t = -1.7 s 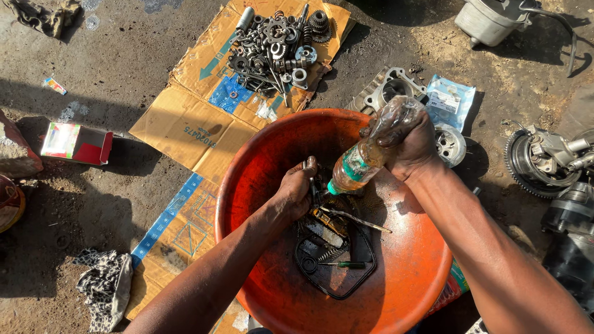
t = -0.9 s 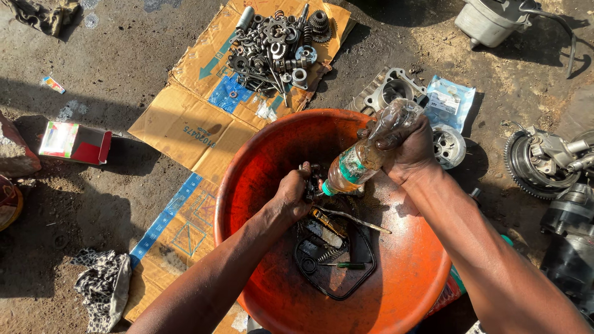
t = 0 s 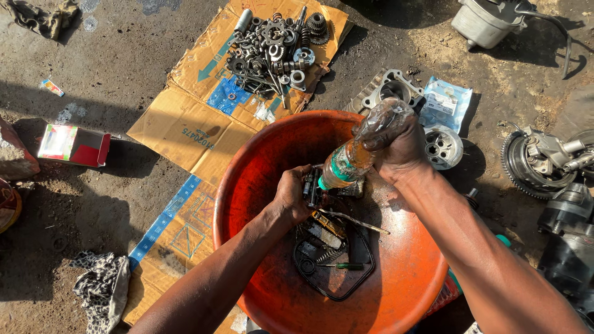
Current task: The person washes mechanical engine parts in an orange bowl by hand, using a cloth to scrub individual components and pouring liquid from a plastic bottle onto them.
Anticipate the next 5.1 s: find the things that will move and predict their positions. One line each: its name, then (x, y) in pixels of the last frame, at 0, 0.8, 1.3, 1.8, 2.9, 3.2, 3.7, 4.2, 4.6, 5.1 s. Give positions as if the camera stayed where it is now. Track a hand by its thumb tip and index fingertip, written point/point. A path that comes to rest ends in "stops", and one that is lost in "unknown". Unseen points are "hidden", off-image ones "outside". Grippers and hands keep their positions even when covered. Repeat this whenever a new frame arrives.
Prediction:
clear plastic bottle with green cap: (363, 148) (368, 139) (373, 138) (372, 140) (374, 142) (376, 141) (369, 138) (368, 143) (359, 154) (362, 155)
left hand: (306, 167)/(318, 172) (313, 171)/(324, 178) (314, 176)/(333, 183) (312, 182)/(332, 188) (310, 183)/(326, 191) (314, 171)/(321, 181) (313, 172)/(325, 181) (307, 163)/(320, 178) (307, 166)/(319, 173) (305, 164)/(313, 169)
right hand: (368, 129)/(375, 118) (370, 126)/(382, 113) (395, 100)/(396, 101) (386, 125)/(397, 108) (392, 110)/(400, 103) (387, 118)/(396, 105) (395, 96)/(397, 102) (376, 125)/(385, 114) (370, 135)/(379, 121) (372, 136)/(382, 124)

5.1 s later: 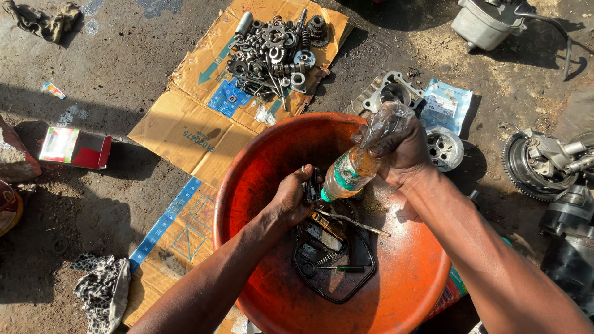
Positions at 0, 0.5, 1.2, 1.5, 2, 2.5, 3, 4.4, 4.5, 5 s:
clear plastic bottle with green cap: (364, 156) (362, 151) (361, 150) (365, 153) (368, 153) (369, 145) (371, 137) (363, 147) (362, 142) (367, 142)
left hand: (307, 165)/(315, 170) (304, 165)/(313, 171) (312, 166)/(318, 182) (311, 173)/(323, 179) (315, 173)/(327, 173) (310, 169)/(326, 170) (309, 169)/(327, 170) (314, 166)/(320, 167) (310, 169)/(316, 180) (315, 159)/(325, 175)
right hand: (374, 137)/(385, 126) (370, 141)/(378, 122) (373, 128)/(383, 120) (376, 135)/(385, 123) (374, 130)/(381, 126) (372, 133)/(380, 111) (376, 123)/(388, 112) (371, 134)/(381, 120) (370, 128)/(384, 115) (378, 123)/(389, 118)

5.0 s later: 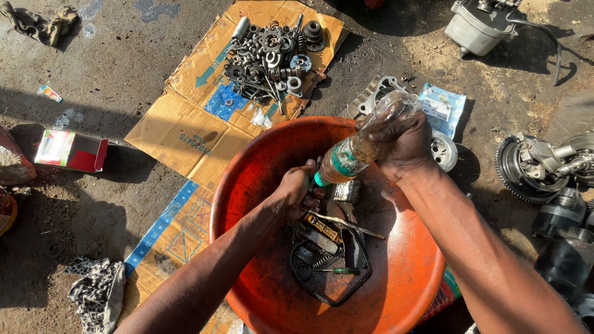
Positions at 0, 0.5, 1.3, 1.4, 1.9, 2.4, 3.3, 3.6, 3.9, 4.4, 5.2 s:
clear plastic bottle with green cap: (364, 142) (391, 125) (468, 168) (469, 167) (467, 162) (465, 156) stops
handful of bolts and small metal parts: (311, 184) (320, 154) (316, 160) (318, 161) (323, 180) (319, 173) (242, 99) (249, 82) (249, 75) (254, 82) (254, 82)
yellow utility knife: (323, 228) (323, 228) (323, 228) (323, 228) (323, 228) (323, 228) (323, 228) (323, 228) (323, 228) (323, 228) (298, 175)
small grey scrubbing pad: (345, 190) (345, 190) (345, 190) (345, 190) (345, 190) (345, 190) (345, 190) (345, 190) (345, 190) (338, 177) (322, 178)
left hand: (312, 159)/(322, 175) (328, 154)/(327, 146) (319, 168)/(319, 155) (318, 173)/(319, 155) (316, 192)/(332, 166) (313, 182)/(327, 163) (223, 73)/(230, 78) (235, 71)/(236, 82) (252, 76)/(256, 80) (309, 195)/(310, 186) (306, 183)/(305, 174)
right hand: (374, 123)/(384, 117) (420, 101)/(406, 100) (452, 152)/(447, 135) (453, 150)/(443, 134) (417, 119)/(414, 110) (355, 167)/(353, 159) (302, 109)/(298, 106) (301, 103)/(295, 103) (301, 104)/(295, 101) (355, 174)/(330, 153) (336, 185)/(322, 173)

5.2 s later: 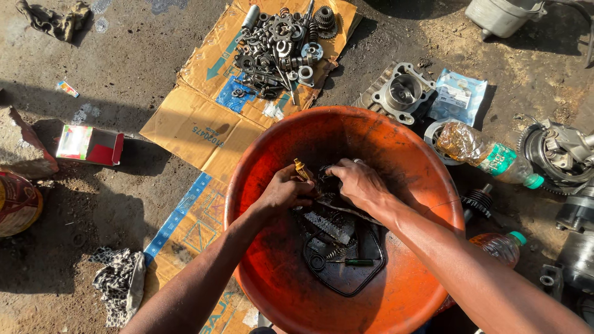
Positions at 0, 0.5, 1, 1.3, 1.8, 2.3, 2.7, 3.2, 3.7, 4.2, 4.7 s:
yellow utility knife: (305, 174) (306, 172) (306, 172) (297, 169) (298, 170) (309, 182) (312, 178) (315, 173) (319, 168) (333, 177) (331, 188)
small grey scrubbing pad: (330, 176) (337, 183) (334, 181) (347, 179) (340, 180) (328, 168) (316, 178) (315, 174) (352, 174) (349, 172) (346, 171)
left hand: (313, 185)/(312, 175) (307, 180)/(314, 170) (311, 184)/(317, 173) (300, 176)/(304, 167) (300, 165)/(303, 165) (307, 189)/(297, 188) (308, 190)/(303, 191) (309, 186)/(303, 191) (317, 182)/(319, 177) (336, 200)/(335, 194) (323, 203)/(323, 201)
right hand: (345, 185)/(330, 173) (332, 189)/(327, 178) (322, 188)/(324, 183) (375, 187)/(378, 189) (353, 187)/(343, 164) (330, 174)/(341, 168) (339, 191)/(330, 161) (336, 180)/(331, 171) (342, 189)/(348, 162) (334, 180)/(341, 187) (349, 180)/(343, 173)

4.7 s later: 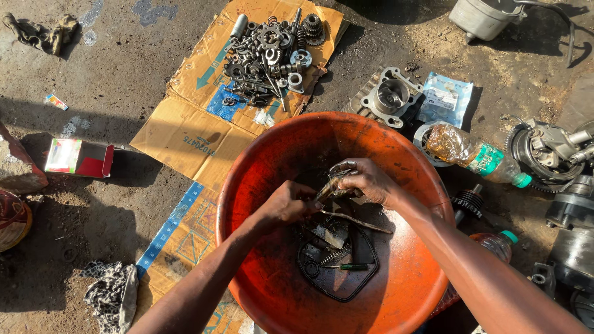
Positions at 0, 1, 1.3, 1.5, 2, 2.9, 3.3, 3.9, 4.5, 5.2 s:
small grey scrubbing pad: (342, 173) (341, 182) (330, 182) (329, 180) (337, 180) (335, 171) (348, 167) (340, 174) (327, 172) (315, 176)
long flat metal strip: (327, 236) (327, 236) (327, 236) (327, 236) (327, 236) (314, 192) (303, 189) (291, 185) stops
small dark metal bracket: hidden hidden hidden hidden hidden hidden hidden (321, 221) (298, 189) (304, 190)
left hand: (319, 204)/(319, 203) (312, 208)/(314, 197) (302, 212)/(309, 201) (296, 209)/(302, 206) (300, 197)/(303, 190) (314, 200)/(318, 200) (306, 194)/(290, 196) (327, 229)/(322, 223) (292, 159)/(313, 176) (302, 156)/(321, 173)
right hand: (344, 181)/(338, 175) (357, 195)/(346, 161) (333, 187)/(327, 173) (332, 188)/(336, 181) (345, 184)/(347, 180) (329, 180)/(339, 181) (347, 175)/(362, 171) (337, 173)/(345, 170) (325, 181)/(330, 176) (315, 185)/(324, 182)

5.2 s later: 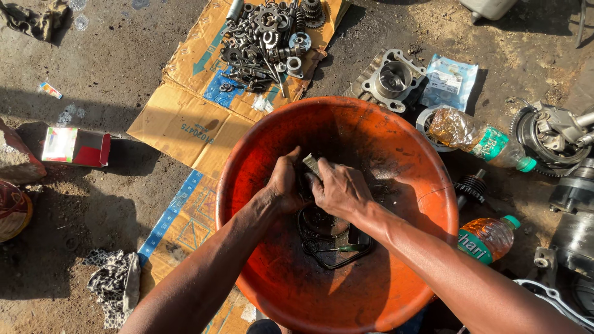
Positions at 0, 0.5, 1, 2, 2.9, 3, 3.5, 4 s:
small grey scrubbing pad: (313, 166) (314, 185) (315, 166) (311, 172) (337, 156) (321, 162) (325, 168) (331, 160)
left hand: (299, 146)/(319, 163) (303, 160)/(319, 171) (304, 158)/(318, 163) (308, 164)/(323, 165) (294, 154)/(322, 167) (299, 155)/(311, 176) (302, 165)/(312, 167) (296, 159)/(307, 175)
right hand: (313, 175)/(323, 172) (314, 193)/(322, 190) (318, 179)/(328, 180) (317, 183)/(325, 178) (332, 162)/(332, 161) (318, 171)/(324, 168) (323, 179)/(330, 167) (332, 168)/(340, 162)

